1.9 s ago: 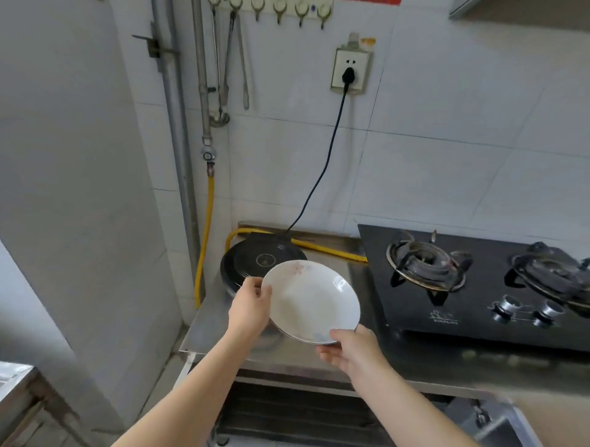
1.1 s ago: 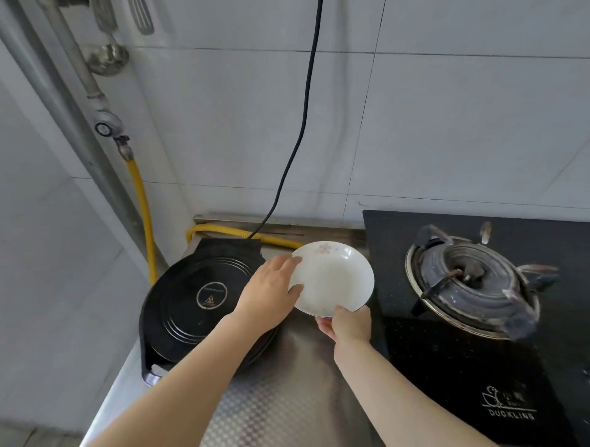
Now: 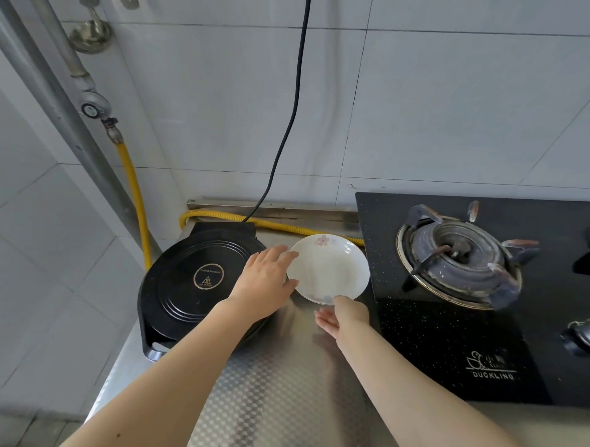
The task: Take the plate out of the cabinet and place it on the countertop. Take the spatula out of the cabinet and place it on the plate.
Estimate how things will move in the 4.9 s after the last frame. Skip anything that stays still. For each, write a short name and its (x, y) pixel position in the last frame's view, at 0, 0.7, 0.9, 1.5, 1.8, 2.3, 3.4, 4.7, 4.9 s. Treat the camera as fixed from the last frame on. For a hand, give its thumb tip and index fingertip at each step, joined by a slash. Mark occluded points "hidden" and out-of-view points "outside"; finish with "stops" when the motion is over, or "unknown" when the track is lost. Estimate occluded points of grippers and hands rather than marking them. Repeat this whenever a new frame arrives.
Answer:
metal spatula: hidden hidden hidden hidden hidden hidden (301, 326) (317, 342) (307, 334)
white perforated plastic basket: hidden hidden hidden hidden hidden (326, 352) (336, 317) (342, 331) (338, 331)
left hand: (297, 275)/(298, 245) (238, 404)/(236, 342) outside/(226, 403) outside outside/(291, 428) (285, 360)/(280, 340) (280, 339)/(277, 321) (294, 349)/(296, 345) (287, 348)/(291, 344)
right hand: (333, 307)/(327, 304) (315, 409)/(316, 386) outside outside (319, 444)/(317, 440) (332, 365)/(328, 371) (347, 329)/(351, 305) (340, 342)/(339, 322) (341, 343)/(336, 328)

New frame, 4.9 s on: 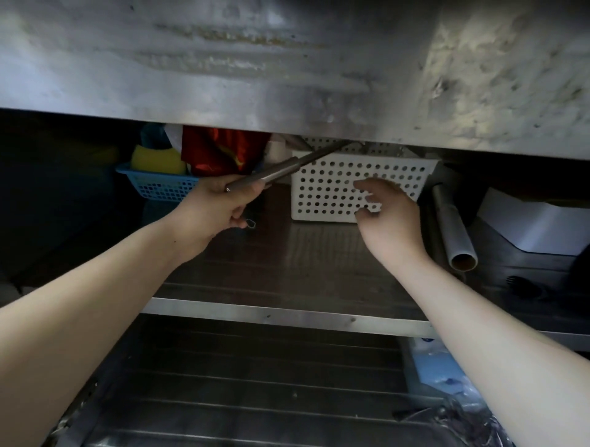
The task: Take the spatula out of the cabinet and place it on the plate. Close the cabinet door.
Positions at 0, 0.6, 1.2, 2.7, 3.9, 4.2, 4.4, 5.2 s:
metal spatula: (300, 162) (309, 233) (328, 387) outside outside outside stops
left hand: (259, 184)/(268, 184) (265, 229)/(272, 250) (179, 434)/outside unknown
right hand: (364, 208)/(353, 181) (337, 224)/(328, 223) (329, 373)/(327, 363) unknown

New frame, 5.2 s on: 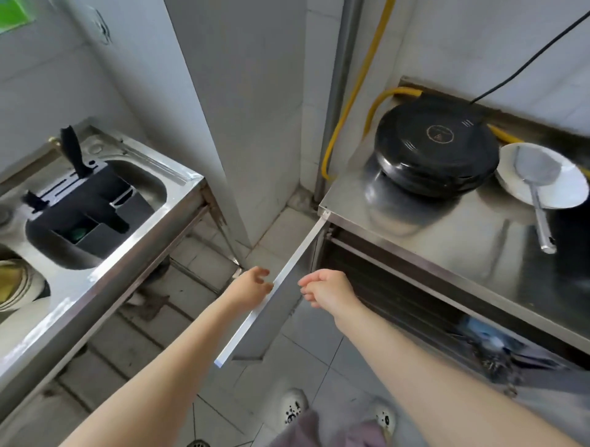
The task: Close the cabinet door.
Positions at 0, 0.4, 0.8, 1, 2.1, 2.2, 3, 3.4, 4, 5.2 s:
metal cabinet door with beige front: (275, 300) (285, 308) (349, 315) (390, 298) (417, 286) stops
left hand: (270, 284)/(268, 272) (274, 307)/(278, 299) (352, 330)/(350, 322) (409, 312)/(401, 306) (484, 340)/(476, 326) (519, 351)/(511, 335) outside outside (575, 356)/outside (525, 334)/(534, 288)
right hand: (311, 292)/(299, 288) (317, 309)/(306, 305) (392, 319)/(382, 314) (442, 332)/(429, 326) (524, 343)/(517, 343) (546, 353)/(545, 353) outside outside (589, 399)/(585, 405) (583, 314)/(557, 317)

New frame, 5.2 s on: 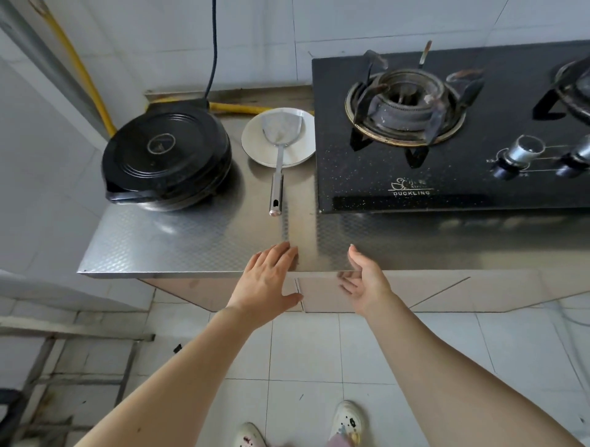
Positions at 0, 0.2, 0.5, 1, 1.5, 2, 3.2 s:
metal spatula: (279, 159) (279, 159) (279, 159) (279, 159) (279, 159) (279, 159) (290, 169)
left hand: (301, 294)/(295, 247) (276, 260)/(274, 239) (205, 205)/(205, 185) (118, 135)/(109, 114) (139, 137)/(130, 145) (135, 143)/(130, 155) (198, 136)/(190, 110)
right hand: (343, 247)/(336, 257) (332, 243)/(335, 249) (275, 188)/(277, 191) (211, 139)/(217, 141) (202, 136)/(226, 136) (206, 142)/(227, 138) (276, 174)/(277, 167)

